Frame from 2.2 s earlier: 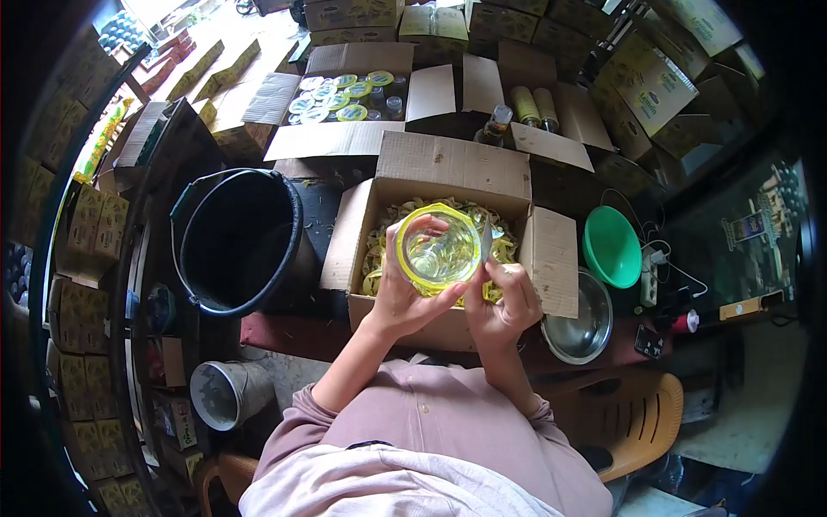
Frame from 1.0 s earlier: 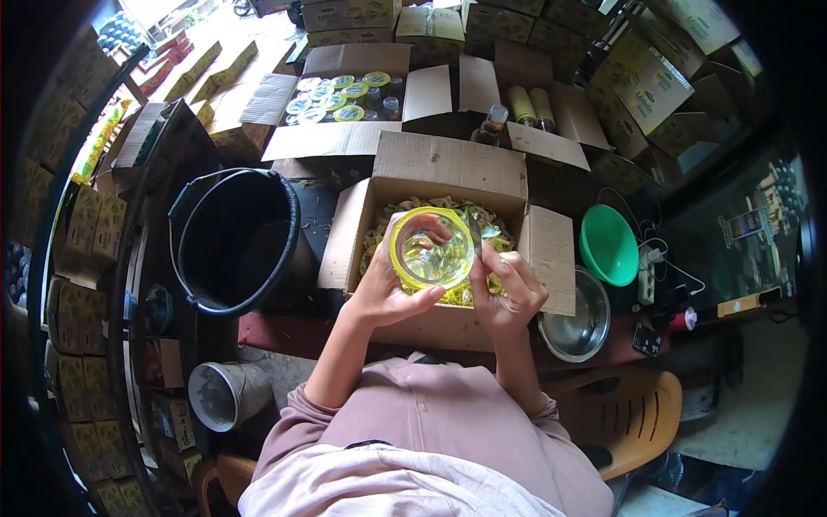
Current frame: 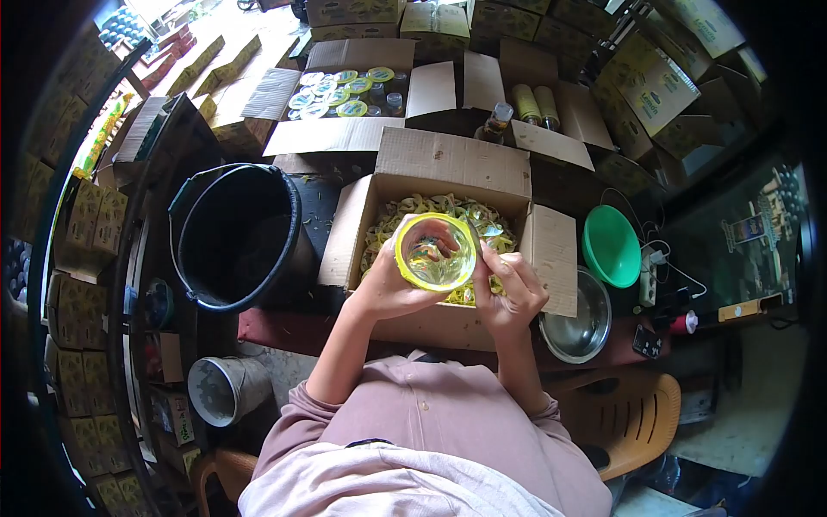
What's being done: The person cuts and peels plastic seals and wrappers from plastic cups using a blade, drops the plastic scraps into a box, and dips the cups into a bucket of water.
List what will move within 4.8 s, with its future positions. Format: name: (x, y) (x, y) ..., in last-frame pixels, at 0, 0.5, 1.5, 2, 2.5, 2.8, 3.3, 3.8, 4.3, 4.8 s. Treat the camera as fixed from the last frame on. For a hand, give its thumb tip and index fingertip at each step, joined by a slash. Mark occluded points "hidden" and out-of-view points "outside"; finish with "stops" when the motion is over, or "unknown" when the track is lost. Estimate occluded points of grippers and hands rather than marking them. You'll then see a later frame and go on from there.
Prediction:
clear plastic cup with yellow rim: (435, 253) (445, 272) (441, 241) (452, 254) (448, 246) (449, 248) (448, 252) (447, 255) (450, 260) (451, 274)
small metal blade: (476, 240) (469, 231) (491, 244) (495, 229) (496, 246) (495, 241) (500, 241) (504, 244) (495, 239) (485, 238)
left hand: (457, 288)/(448, 233) (449, 309)/(460, 248) (460, 274)/(439, 216) (463, 288)/(450, 229) (462, 282)/(448, 220) (460, 281)/(449, 225) (467, 289)/(454, 227) (466, 289)/(455, 228) (465, 296)/(458, 240) (454, 311)/(464, 254)
right hand: (478, 260)/(483, 243) (475, 258)/(479, 238) (482, 266)/(490, 260) (488, 258)/(496, 243) (489, 269)/(497, 262) (489, 266)/(496, 255) (489, 266)/(497, 257) (492, 270)/(502, 261) (486, 268)/(495, 256) (486, 271)/(490, 254)

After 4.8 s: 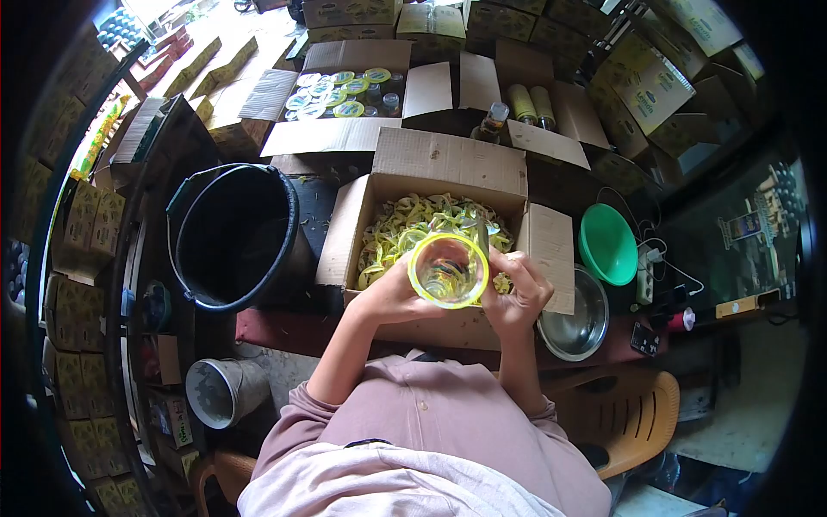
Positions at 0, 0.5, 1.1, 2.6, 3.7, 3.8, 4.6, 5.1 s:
clear plastic cup with yellow rim: (448, 270) (434, 250) (440, 255) (445, 252) (446, 251) (447, 258) stops
left hand: (452, 306)/(461, 249) (457, 283)/(442, 226) (462, 290)/(446, 232) (454, 284)/(453, 232) (454, 283)/(450, 230) (454, 290)/(454, 236) (452, 295)/(458, 247) (465, 296)/(459, 238)

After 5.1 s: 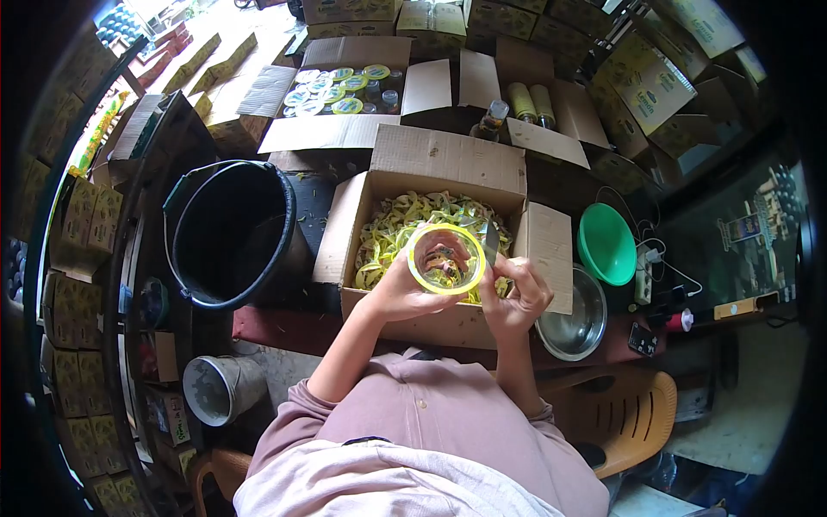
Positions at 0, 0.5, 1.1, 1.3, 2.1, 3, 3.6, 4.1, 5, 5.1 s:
clear plastic cup with yellow rim: (446, 258) (449, 258) (449, 254) (447, 252) (448, 271) (442, 238) (444, 237) (450, 243) (389, 213) (386, 212)
small metal blade: (491, 243) (494, 238) (491, 237) (491, 243) (483, 239) (488, 240) (499, 235) (493, 225) (433, 196) (432, 197)
left hand: (462, 296)/(457, 237) (460, 292)/(452, 236) (462, 287)/(453, 229) (463, 285)/(452, 225) (447, 309)/(460, 245) (460, 271)/(433, 217) (459, 272)/(425, 216) (459, 278)/(433, 221) (403, 251)/(387, 192) (401, 252)/(386, 192)
right hand: (483, 269)/(492, 258) (487, 263)/(493, 251) (486, 263)/(493, 254) (485, 267)/(493, 260) (479, 267)/(487, 252) (479, 263)/(487, 256) (489, 258)/(496, 251) (485, 255)/(493, 246) (429, 227)/(436, 211) (426, 229)/(434, 214)

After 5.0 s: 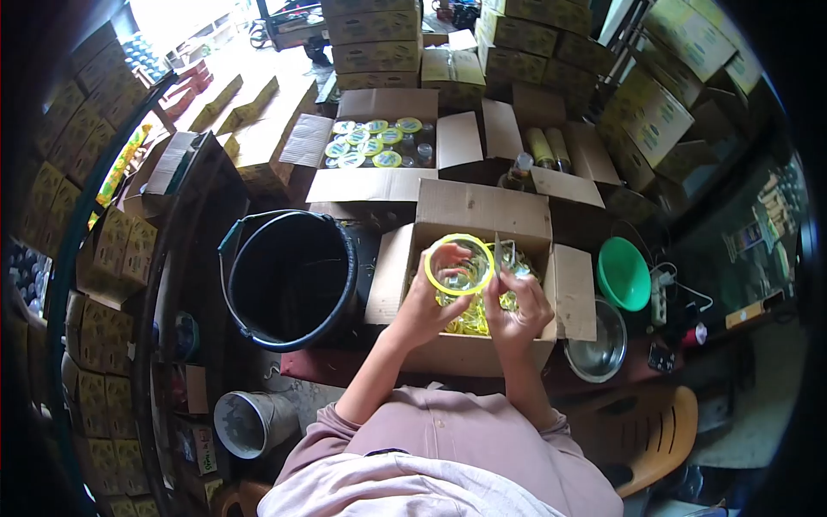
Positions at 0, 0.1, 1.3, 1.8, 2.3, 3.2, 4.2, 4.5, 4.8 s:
clear plastic cup with yellow rim: (459, 266) (457, 266) (455, 255) (453, 257) (451, 259) (449, 261) (454, 283) (452, 273) (450, 268)
small metal blade: (498, 255) (498, 256) (494, 246) (499, 254) (489, 250) (491, 255) (481, 254) (490, 249) (488, 260)

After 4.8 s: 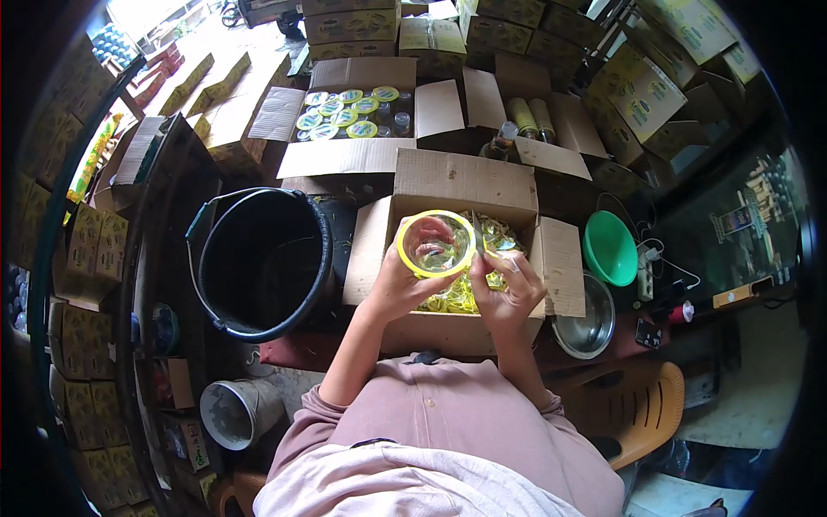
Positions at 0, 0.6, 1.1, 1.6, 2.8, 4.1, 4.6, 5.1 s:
clear plastic cup with yellow rim: (435, 246) (450, 260) (436, 244) (431, 254) (275, 249) (279, 246) (273, 263) (433, 126)
small metal blade: (478, 237) (485, 229) (502, 235) (522, 279) (536, 306) (550, 257) stops
left hand: (460, 274)/(444, 225) (461, 293)/(455, 238) (445, 274)/(438, 216) (447, 281)/(433, 223) (249, 260)/(264, 239) (259, 250)/(275, 231) (249, 274)/(270, 248) (263, 283)/(238, 271)
right hand: (478, 258)/(483, 251) (484, 256)/(488, 243) (492, 255)/(503, 242) (522, 289)/(536, 271) (544, 313)/(559, 297) (553, 267)/(573, 259) (291, 272)/(279, 237) (459, 135)/(466, 124)

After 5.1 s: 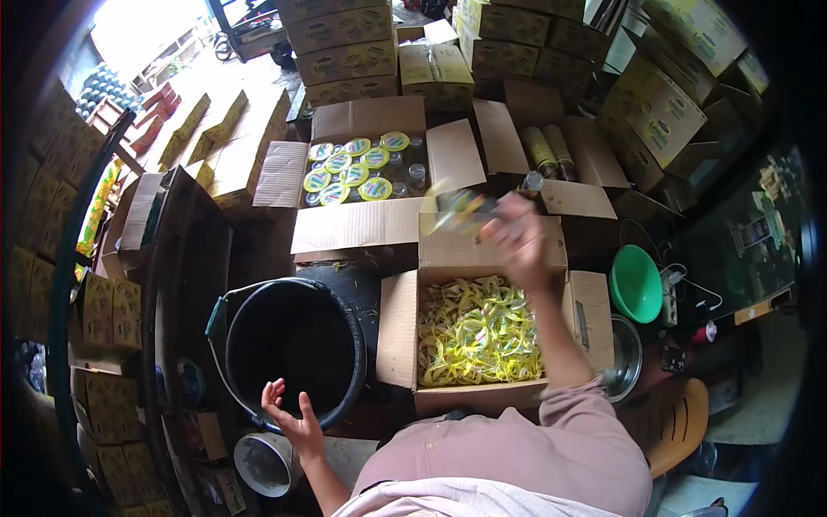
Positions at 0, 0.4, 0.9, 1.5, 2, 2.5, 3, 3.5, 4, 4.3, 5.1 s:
clear plastic cup with yellow rim: (463, 212) (528, 190) stops
plastic cup with lemon seal: (399, 190) (399, 190) (399, 190) (406, 182) (395, 172) (366, 343) (348, 403) (344, 410) (321, 407) (299, 383) (297, 364)
left hand: (300, 394)/(271, 382) (304, 391)/(283, 383) (300, 392)/(285, 385) (298, 395)/(284, 390) (297, 397)/(283, 393) (344, 370)/(371, 341) (383, 409)/(367, 387) (380, 420)/(364, 402) (324, 406)/(323, 372) (334, 387)/(312, 371) (326, 372)/(298, 355)
right hand: (494, 227)/(499, 209) (530, 185)/(537, 162) (462, 170)/(464, 147) (404, 186)/(405, 173) (424, 191)/(415, 164) (410, 388)/(398, 393) (553, 372)/(563, 359) (585, 354)/(588, 349) (580, 359)/(584, 359) (580, 355)/(584, 358) (587, 340)/(590, 342)

